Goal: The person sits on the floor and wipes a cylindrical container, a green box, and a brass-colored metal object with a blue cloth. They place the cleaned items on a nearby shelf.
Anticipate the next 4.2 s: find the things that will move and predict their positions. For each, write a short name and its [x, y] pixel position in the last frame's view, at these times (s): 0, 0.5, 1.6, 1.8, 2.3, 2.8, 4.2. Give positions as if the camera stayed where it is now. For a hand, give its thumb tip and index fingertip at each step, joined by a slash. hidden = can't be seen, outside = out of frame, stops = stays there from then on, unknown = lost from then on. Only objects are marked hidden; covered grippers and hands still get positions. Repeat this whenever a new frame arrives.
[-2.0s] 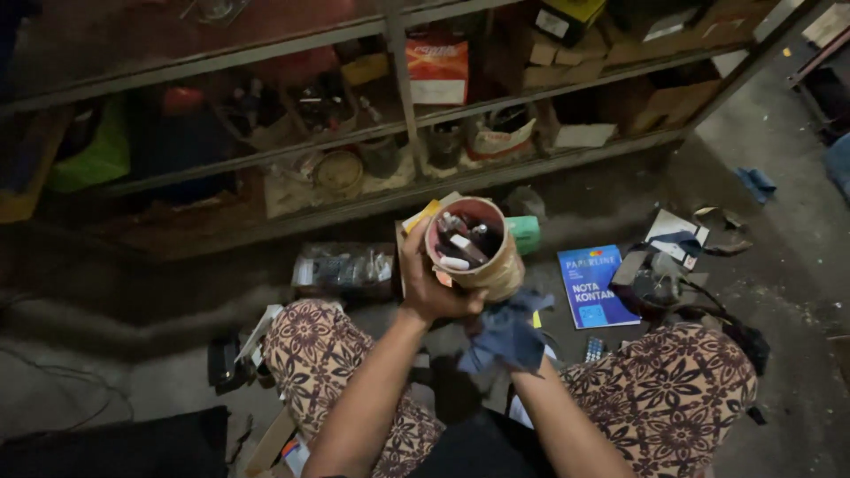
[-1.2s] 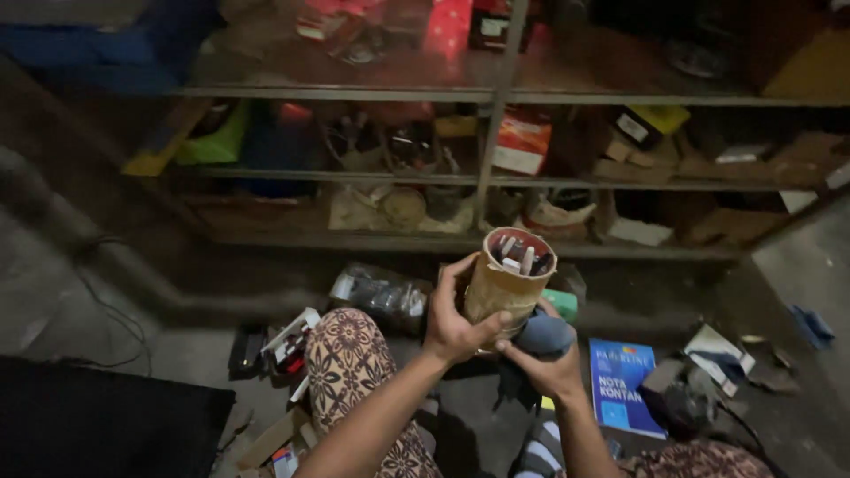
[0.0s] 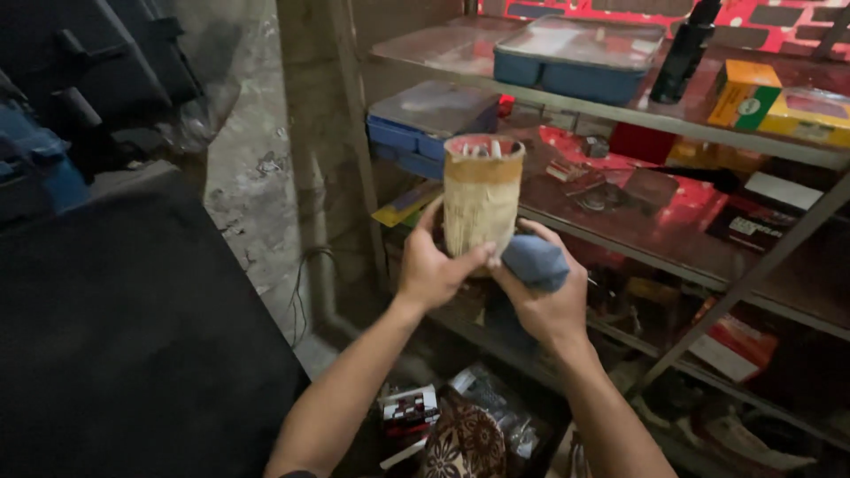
tan cylindrical container with small items: [481, 199] [441, 33] [475, 7] outside [503, 5] hidden hidden
blue wiping cloth: [534, 263] [521, 268] [568, 367] [571, 373] [602, 414] outside outside
left hand: [489, 247]/[461, 197] [466, 67]/[418, 39] [493, 39]/[447, 18] [486, 37]/[454, 20] [478, 52]/[466, 36] [646, 455]/[643, 425] outside
right hand: [489, 265]/[517, 223] [483, 270]/[501, 239] [538, 351]/[541, 329] [530, 366]/[541, 336] [560, 400]/[568, 377] outside outside

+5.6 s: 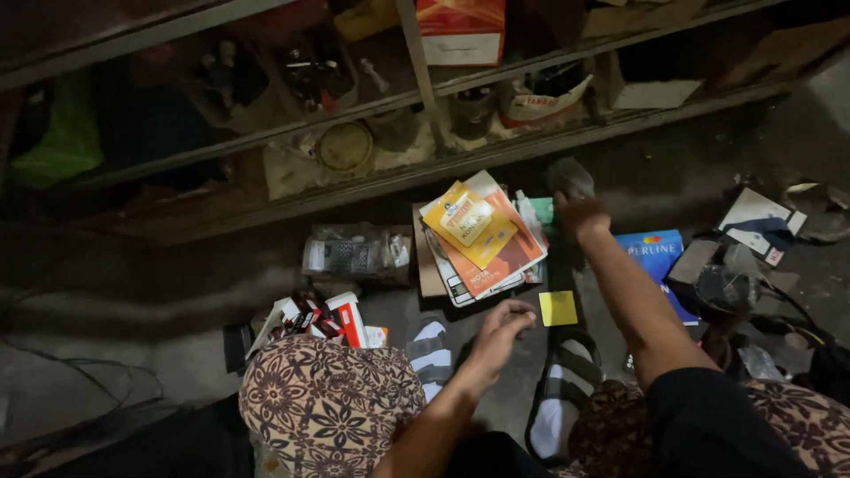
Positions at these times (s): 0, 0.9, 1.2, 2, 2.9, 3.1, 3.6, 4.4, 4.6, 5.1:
blue wiping cloth: hidden [593, 275] [609, 289] [615, 352] [568, 327] [571, 321] [561, 336] [550, 327] [550, 322] [551, 328]
green blind rivet box: [539, 212] [567, 237] [560, 261] [533, 284] [477, 269] [476, 265] [473, 271] [493, 266] [502, 272] [511, 272]
left hand: [529, 316]/[532, 310] [530, 307]/[534, 307] [536, 303]/[540, 304] [522, 297]/[525, 278] [446, 284]/[458, 248] [443, 284]/[461, 252] [441, 299]/[465, 258] [461, 281]/[434, 232] [496, 312]/[446, 238] [509, 329]/[449, 237]
right hand: [564, 215]/[559, 197] [575, 251]/[594, 236] [578, 271]/[585, 264] [569, 334]/[569, 280] [533, 341]/[540, 275] [543, 335]/[541, 269] [523, 342]/[535, 272] [515, 330]/[543, 275] [516, 335]/[552, 283] [518, 343]/[548, 282]

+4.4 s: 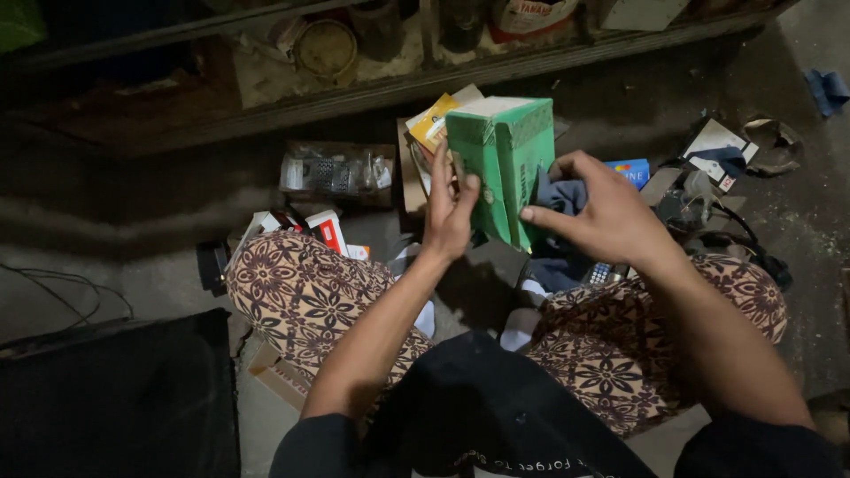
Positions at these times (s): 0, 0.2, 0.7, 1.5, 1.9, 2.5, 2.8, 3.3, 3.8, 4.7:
blue wiping cloth: [558, 219] [556, 216] [555, 226] [551, 235] [543, 232] [544, 230] [538, 220] [545, 228] [536, 228] [575, 235]
green blind rivet box: [502, 170] [510, 177] [518, 179] [511, 179] [507, 166] [512, 172] [506, 171] [517, 174] [511, 170] [506, 199]
left hand: [474, 178]/[444, 135] [506, 208]/[457, 141] [515, 228]/[460, 140] [510, 225]/[453, 142] [513, 223]/[451, 143] [497, 226]/[461, 140] [494, 220]/[458, 144] [509, 223]/[471, 143] [503, 222]/[467, 143] [481, 208]/[471, 152]
right hand: [526, 219]/[554, 172] [525, 228]/[561, 182] [525, 238]/[555, 185] [528, 227]/[545, 196] [520, 229]/[540, 195] [525, 219]/[547, 185] [517, 224]/[538, 182] [518, 243]/[542, 180] [512, 229]/[538, 191] [548, 216]/[556, 196]

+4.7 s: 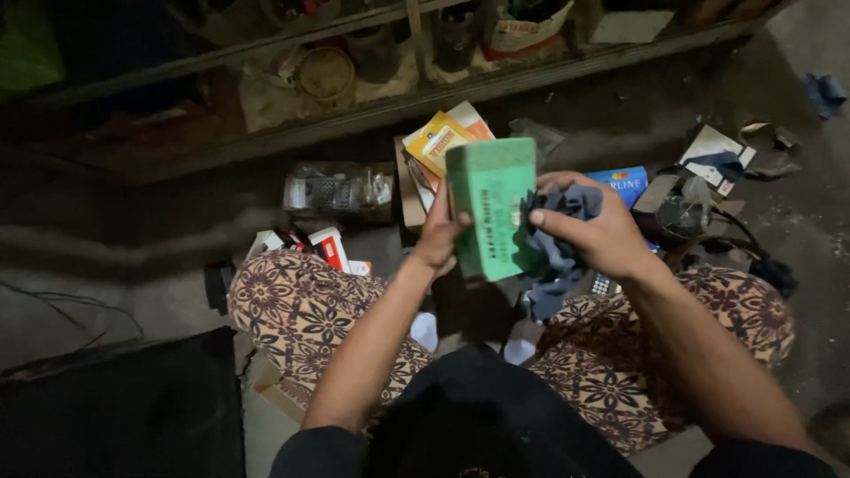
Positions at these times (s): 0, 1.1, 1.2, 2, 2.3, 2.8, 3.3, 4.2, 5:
blue wiping cloth: [560, 239] [528, 222] [533, 212] [542, 204] [513, 261] [507, 265] [479, 233] [442, 196] [442, 155]
green blind rivet box: [494, 208] [498, 214] [501, 213] [508, 241] [509, 210] [482, 190] [493, 179] [517, 163] [517, 196]
left hand: [471, 218]/[461, 167] [461, 214]/[490, 192] [465, 216]/[489, 195] [478, 237]/[497, 194] [463, 218]/[481, 187] [449, 200]/[463, 180] [454, 204]/[466, 184] [474, 215]/[467, 177] [487, 234]/[440, 170]
right hand: [533, 221]/[540, 203] [526, 260]/[507, 205] [528, 257]/[509, 203] [510, 212]/[526, 177] [490, 276]/[496, 238] [482, 278]/[488, 239] [479, 236]/[472, 210] [430, 217]/[430, 166] [430, 173]/[432, 128]

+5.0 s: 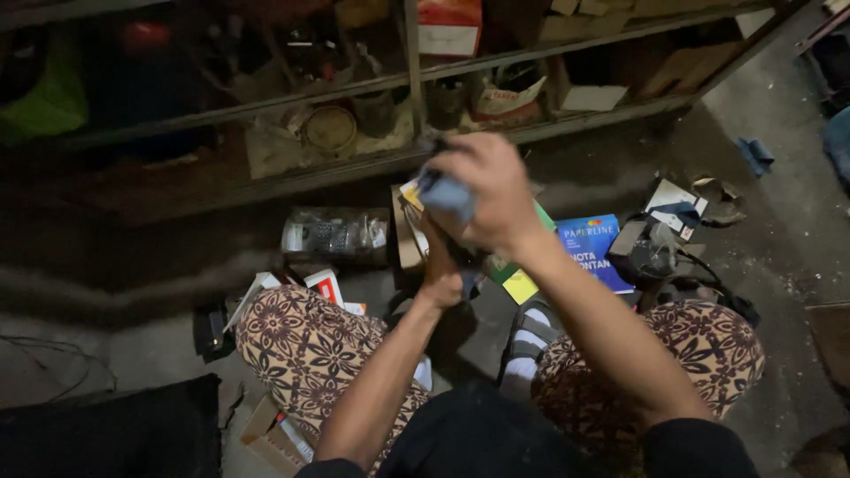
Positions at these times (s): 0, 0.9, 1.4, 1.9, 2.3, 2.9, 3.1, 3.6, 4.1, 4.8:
blue wiping cloth: [445, 189] [466, 216] [432, 224] [443, 272] [475, 248] [446, 263] [603, 162] [511, 244] [497, 236] [524, 238]
green blind rivet box: [511, 228] [454, 187] [504, 184] [461, 199] [435, 199] [431, 198] [435, 206] [431, 208] [419, 208] [444, 203]
left hand: [484, 264]/[439, 203] [458, 244]/[432, 187] [398, 230]/[431, 203] [410, 214]/[446, 193] [402, 215]/[432, 190] [383, 213]/[426, 185] [379, 215]/[413, 181] [374, 217]/[413, 181] [371, 230]/[398, 194] [391, 222]/[425, 194]
right hand: [434, 205]/[436, 164] [484, 240]/[450, 196] [445, 244]/[428, 198] [461, 275]/[435, 249] [480, 253]/[466, 214] [459, 282]/[437, 237] [562, 196]/[579, 133] [482, 242]/[531, 219] [466, 238]/[507, 210] [492, 230]/[539, 204]

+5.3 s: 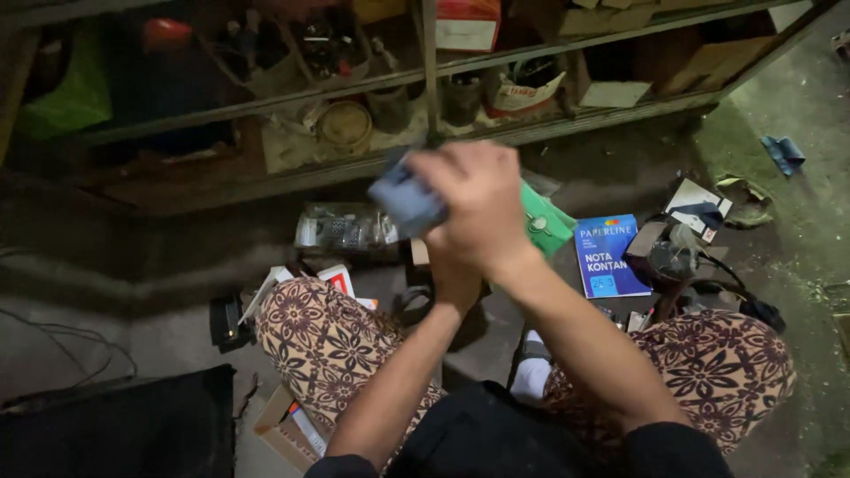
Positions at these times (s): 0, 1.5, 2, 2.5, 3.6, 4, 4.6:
blue wiping cloth: [409, 194] [623, 201] [490, 165] [518, 210] [542, 232] [529, 270] [528, 201]
green blind rivet box: [531, 222] [459, 204] [493, 251] [495, 256] [492, 221] [491, 211] [518, 246]
left hand: [453, 234]/[460, 208] [391, 210]/[440, 182] [435, 220]/[487, 213] [437, 210]/[486, 210] [466, 217]/[461, 196] [498, 238]/[478, 196] [521, 275]/[484, 190]
right hand: [421, 208]/[414, 159] [593, 201]/[626, 159] [484, 186]/[488, 120] [502, 228]/[497, 181] [519, 243]/[542, 203] [512, 263]/[532, 243] [530, 235]/[518, 180]

